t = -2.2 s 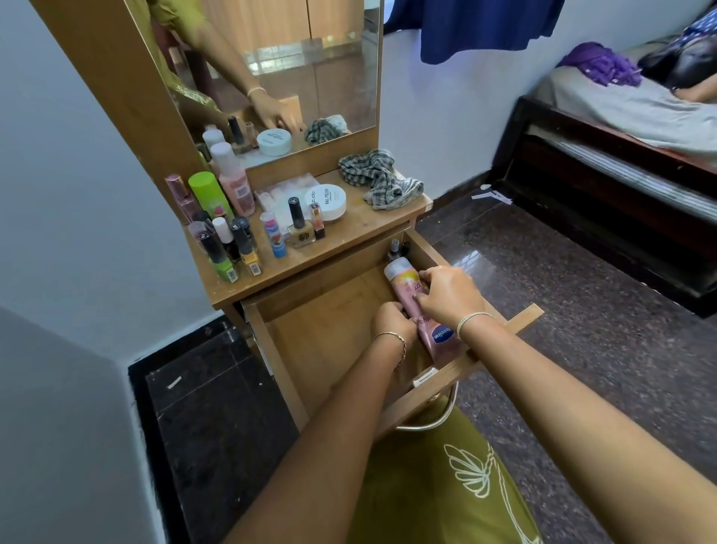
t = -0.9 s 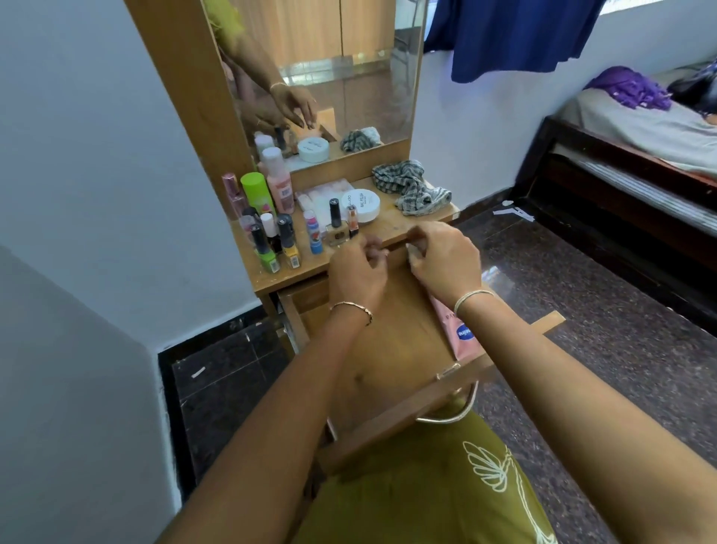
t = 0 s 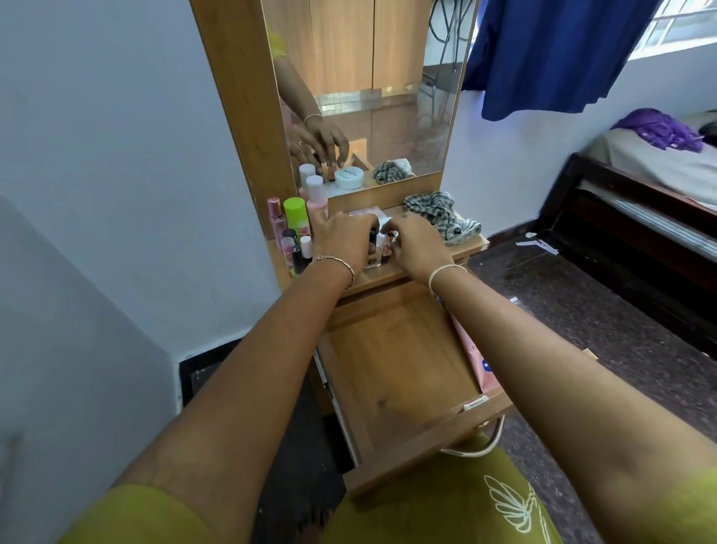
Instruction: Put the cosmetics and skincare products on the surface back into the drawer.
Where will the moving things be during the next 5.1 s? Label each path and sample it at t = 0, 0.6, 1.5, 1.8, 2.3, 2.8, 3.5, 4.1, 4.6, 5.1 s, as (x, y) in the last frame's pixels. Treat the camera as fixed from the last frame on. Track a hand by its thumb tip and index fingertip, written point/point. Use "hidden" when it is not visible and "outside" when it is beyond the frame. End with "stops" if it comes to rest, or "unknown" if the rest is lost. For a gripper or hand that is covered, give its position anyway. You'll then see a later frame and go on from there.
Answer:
square clear nail polish with black cap: (372, 246) (401, 245) (417, 294) stops
slim peach cosmetic bottle with black base: (388, 248) (442, 253) (436, 289) hidden hidden hidden hidden hidden hidden hidden
blue and pink lip balm: (347, 256) (347, 256) (347, 256) (347, 256) (347, 256) (347, 256) (370, 253) (441, 285) (453, 305) (442, 305)
yellow nail polish with black cap: (326, 262) (326, 262) (326, 262) (326, 262) (326, 262) (326, 262) (326, 270) (369, 263) (429, 305) (434, 308)
left hand: (362, 235)/(371, 228) (406, 243)/(402, 227) (425, 294)/(417, 284) (424, 294)/(419, 283) (417, 300)/(413, 292) (329, 253)/(309, 229) (324, 259)/(320, 238) (367, 255)/(367, 238) (430, 294)/(427, 279) (435, 297)/(435, 286)
right hand: (396, 243)/(386, 230) (453, 249)/(448, 236) (451, 290)/(442, 285) (445, 290)/(444, 290) (440, 284)/(440, 277) (361, 258)/(353, 231) (381, 244)/(377, 233) (457, 282)/(453, 267) (470, 298)/(464, 287) (458, 294)/(448, 286)

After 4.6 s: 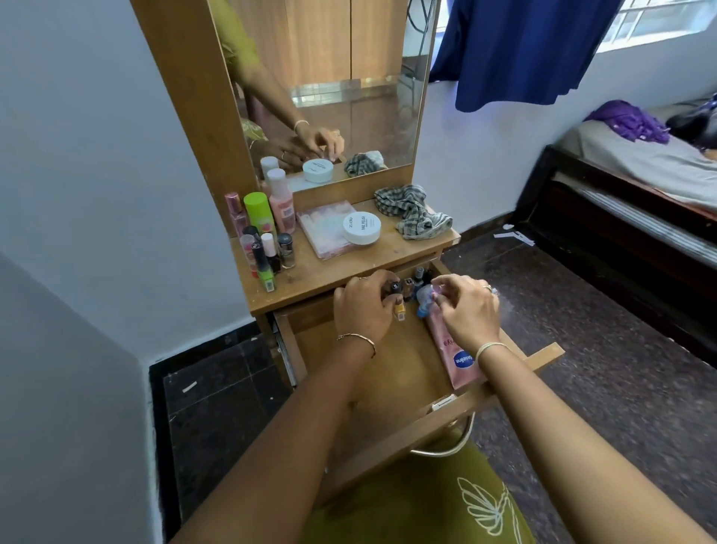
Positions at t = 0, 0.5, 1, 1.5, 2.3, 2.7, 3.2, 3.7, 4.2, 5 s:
green nail polish with black cap: (263, 268) (263, 268) (263, 268) (263, 268) (263, 274) (303, 277) (437, 311) (425, 318) (422, 322) hidden
pink lip balm with red base: (250, 252) (250, 252) (250, 252) (248, 253) (246, 254) (253, 268) (373, 313) (410, 316) (413, 317) hidden
left hand: (398, 292)/(396, 276) (405, 294)/(405, 282) (402, 286)/(401, 272) (233, 243)/(234, 236) (246, 254)/(245, 238) (243, 267)/(234, 243) (363, 318)/(365, 301) (408, 322)/(414, 307) (412, 317)/(415, 299) (269, 241)/(261, 221)
right hand: (440, 294)/(435, 283) (429, 290)/(419, 282) (434, 291)/(422, 271) (294, 259)/(286, 234) (264, 264)/(259, 249) (321, 267)/(313, 251) (449, 302)/(447, 288) (436, 311)/(430, 299) (431, 315)/(425, 303) (306, 259)/(292, 226)

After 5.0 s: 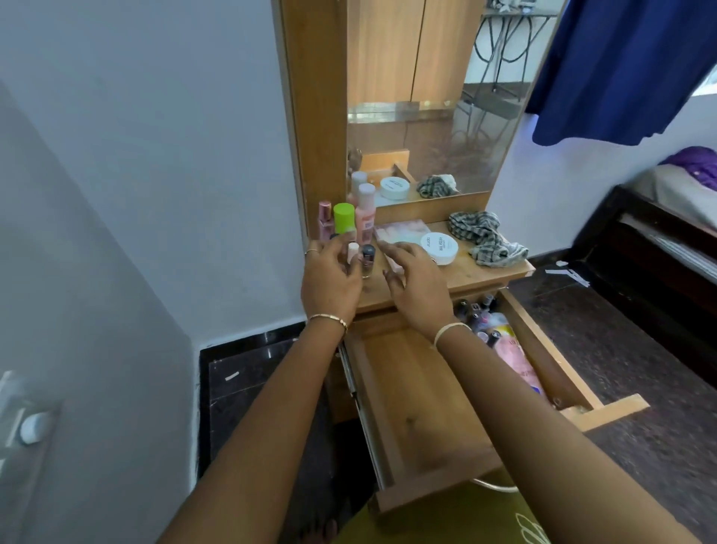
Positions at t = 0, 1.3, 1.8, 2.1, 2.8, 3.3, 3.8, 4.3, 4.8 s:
dark nail polish with white cap: (353, 255) (456, 333) (481, 367) (483, 366) stops
grey glitter nail polish: (367, 259) (503, 333) (503, 367) (501, 369) (501, 376) hidden hidden hidden hidden
round clear nail polish with dark cap: (338, 248) (338, 248) (338, 248) (338, 248) (338, 248) (338, 248) (336, 245) (337, 248) (363, 262)
yellow lip balm with pink cap: (356, 249) (356, 249) (356, 249) (356, 249) (356, 249) (353, 251) (350, 253) (362, 248) (399, 266)
left hand: (361, 251)/(354, 232) (452, 335)/(460, 317) (480, 372)/(486, 354) (484, 366)/(485, 349) (467, 351)/(479, 337) (368, 259)/(368, 251) (342, 249)/(335, 227) (342, 258)/(342, 240) (363, 266)/(358, 244)
right hand: (389, 272)/(380, 240) (513, 338)/(510, 320) (509, 373)/(504, 355) (510, 373)/(501, 357) (512, 381)/(502, 362) (421, 287)/(408, 269) (360, 253)/(350, 220) (368, 252)/(363, 229) (418, 263)/(417, 245)

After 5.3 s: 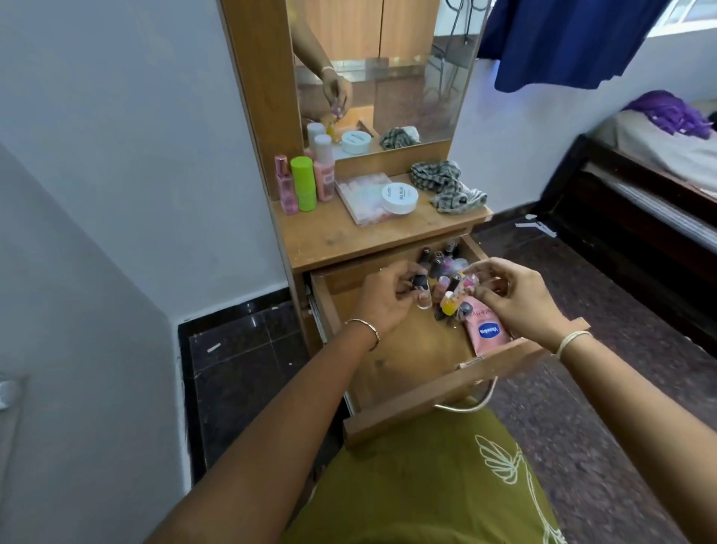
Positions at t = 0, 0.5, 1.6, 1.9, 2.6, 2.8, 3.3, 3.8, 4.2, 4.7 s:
round clear nail polish with dark cap: (421, 290) (445, 319) stops
yellow lip balm with pink cap: (457, 297) (472, 324) stops
round white jar: (399, 197) (399, 197) (399, 197) (399, 197) (394, 194) (396, 196) (399, 210) (420, 324) (429, 349) (441, 353)
left hand: (419, 297)/(422, 274) (441, 324)/(451, 304) (451, 314)/(455, 291) (418, 263)/(416, 242) (304, 203)/(291, 181) (307, 211)/(296, 197) (347, 213)/(346, 207) (406, 320)/(406, 306) (418, 343)/(421, 334) (430, 348)/(430, 341)
right hand: (473, 294)/(466, 276) (484, 325)/(477, 315) (468, 325)/(475, 308) (444, 268)/(446, 258) (374, 200)/(403, 169) (378, 203)/(408, 181) (379, 226)/(403, 194) (415, 348)/(412, 306) (439, 340)/(436, 329) (485, 328)/(462, 330)

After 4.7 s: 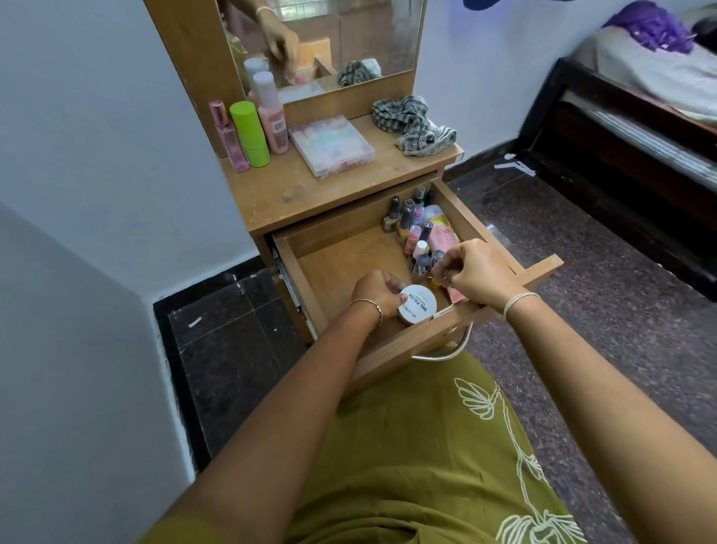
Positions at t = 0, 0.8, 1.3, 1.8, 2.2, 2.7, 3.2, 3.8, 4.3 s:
pink perfume bottle: (229, 138) (229, 138) (229, 138) (229, 138) (227, 133) (230, 134) (239, 159) (347, 275) (377, 314)
lime green bottle: (250, 135) (250, 135) (250, 135) (250, 135) (247, 133) (253, 135) (290, 165) (384, 269) (405, 303)
left hand: (405, 301)/(405, 294) (415, 304)/(412, 290) (391, 266)/(392, 258) (228, 149)/(225, 128) (237, 139)/(216, 113) (245, 146)/(219, 126) (254, 162)/(222, 147) (361, 291)/(346, 258) (388, 321)/(372, 298)
right hand: (458, 275)/(435, 279) (456, 259)/(442, 246) (440, 250)/(425, 244) (308, 148)/(292, 112) (252, 127)/(235, 77) (257, 123)/(244, 82) (283, 171)/(291, 139) (392, 275)/(389, 243) (412, 308)/(405, 279)

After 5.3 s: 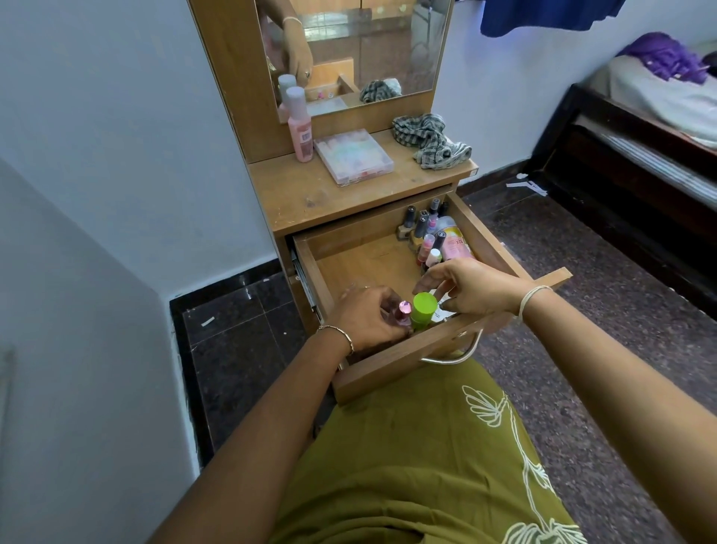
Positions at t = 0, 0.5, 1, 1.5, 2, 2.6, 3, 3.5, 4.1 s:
pink bottle with white cap: (300, 126) (300, 126) (300, 126) (300, 123) (302, 123) (369, 222) (360, 297) (358, 321) (359, 326)
left hand: (414, 328)/(403, 305) (399, 330)/(398, 291) (333, 186)/(326, 164) (309, 134)/(284, 119) (307, 125)/(301, 127) (362, 220)/(345, 195) (365, 282)/(342, 254) (360, 298)/(339, 279) (350, 292)/(331, 284)
right hand: (444, 303)/(414, 293) (444, 263)/(414, 262) (374, 181)/(362, 165) (316, 140)/(310, 95) (298, 121)/(299, 88) (360, 204)/(361, 185) (359, 279)/(352, 258) (357, 301)/(349, 286) (354, 298)/(343, 292)

